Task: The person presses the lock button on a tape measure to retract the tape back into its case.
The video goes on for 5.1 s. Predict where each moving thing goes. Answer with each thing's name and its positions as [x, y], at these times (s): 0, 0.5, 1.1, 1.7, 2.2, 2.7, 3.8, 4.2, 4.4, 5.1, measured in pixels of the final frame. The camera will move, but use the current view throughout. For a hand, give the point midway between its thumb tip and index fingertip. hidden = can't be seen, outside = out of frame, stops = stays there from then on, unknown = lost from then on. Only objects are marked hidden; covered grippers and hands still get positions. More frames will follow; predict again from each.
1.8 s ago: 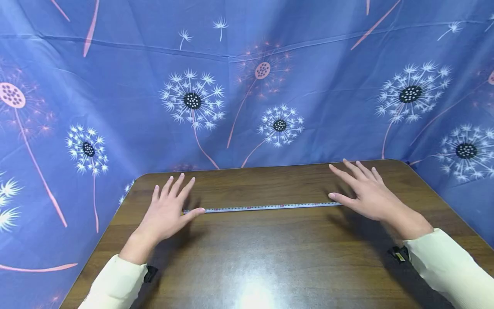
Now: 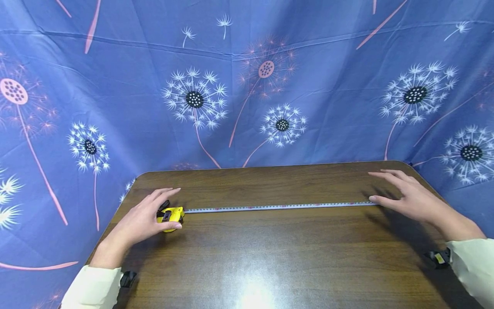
left hand: [183, 209] [182, 215] [183, 219] [184, 220] [184, 221] [183, 222] [184, 226] stops
right hand: [379, 187] [384, 190] [389, 197] [390, 203] [390, 206] [390, 206] [392, 204] stops

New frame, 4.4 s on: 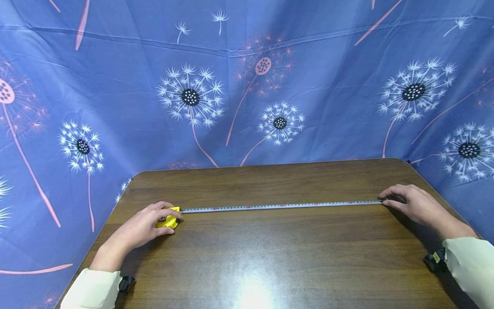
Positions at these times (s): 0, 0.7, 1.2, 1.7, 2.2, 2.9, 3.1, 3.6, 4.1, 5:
yellow tape measure: [170, 219] [169, 219] [168, 218] [168, 219] [166, 219] [165, 217] [165, 217] [165, 216] [164, 213] [162, 208]
left hand: [180, 227] [178, 226] [178, 226] [178, 226] [177, 226] [175, 224] [175, 223] [175, 222] [174, 220] [172, 215]
right hand: [391, 201] [391, 201] [392, 200] [389, 202] [392, 201] [394, 198] [396, 198] [400, 195] [402, 192] [406, 187]

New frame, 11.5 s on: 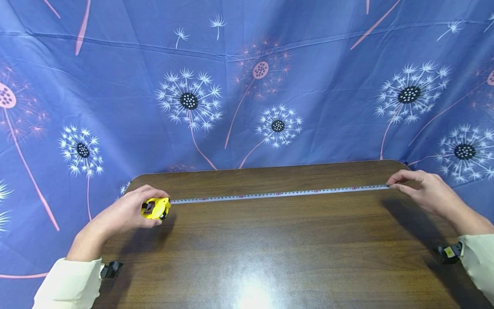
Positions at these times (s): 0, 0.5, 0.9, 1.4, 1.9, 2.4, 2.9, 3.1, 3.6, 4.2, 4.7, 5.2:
yellow tape measure: [156, 209] [158, 209] [159, 209] [160, 209] [161, 211] [162, 211] [163, 210] [163, 210] [164, 211] [166, 211] [169, 211] [171, 211]
left hand: [166, 212] [168, 211] [169, 212] [170, 213] [171, 215] [172, 215] [174, 215] [174, 215] [174, 215] [176, 215] [179, 215] [182, 216]
right hand: [400, 186] [393, 190] [390, 191] [386, 192] [382, 193] [378, 194] [372, 195] [370, 196] [364, 197] [359, 197] [354, 196] [351, 196]

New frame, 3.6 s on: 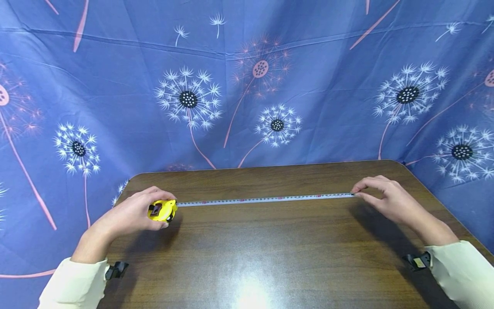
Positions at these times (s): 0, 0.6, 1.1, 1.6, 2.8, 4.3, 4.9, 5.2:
yellow tape measure: [163, 210] [165, 211] [168, 211] [170, 211] [177, 210] [184, 203] stops
left hand: [173, 215] [175, 215] [178, 215] [180, 216] [187, 214] [195, 206] stops
right hand: [363, 196] [358, 196] [354, 196] [350, 196] [342, 196] [334, 190] stops

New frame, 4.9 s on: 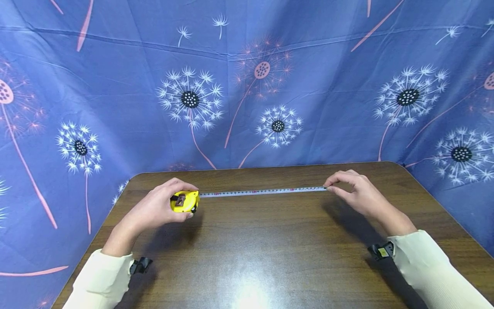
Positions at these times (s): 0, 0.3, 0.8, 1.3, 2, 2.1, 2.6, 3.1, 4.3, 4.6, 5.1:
yellow tape measure: [185, 202] [187, 201] [190, 201] [193, 201] [198, 201] [199, 201] [201, 202] [203, 201] [212, 202] stops
left hand: [197, 205] [199, 204] [201, 205] [204, 205] [210, 205] [211, 205] [214, 204] [216, 205] [224, 205] stops
right hand: [334, 189] [332, 189] [328, 188] [324, 188] [318, 190] [317, 190] [314, 191] [312, 192] [301, 195] [299, 195] [296, 195]

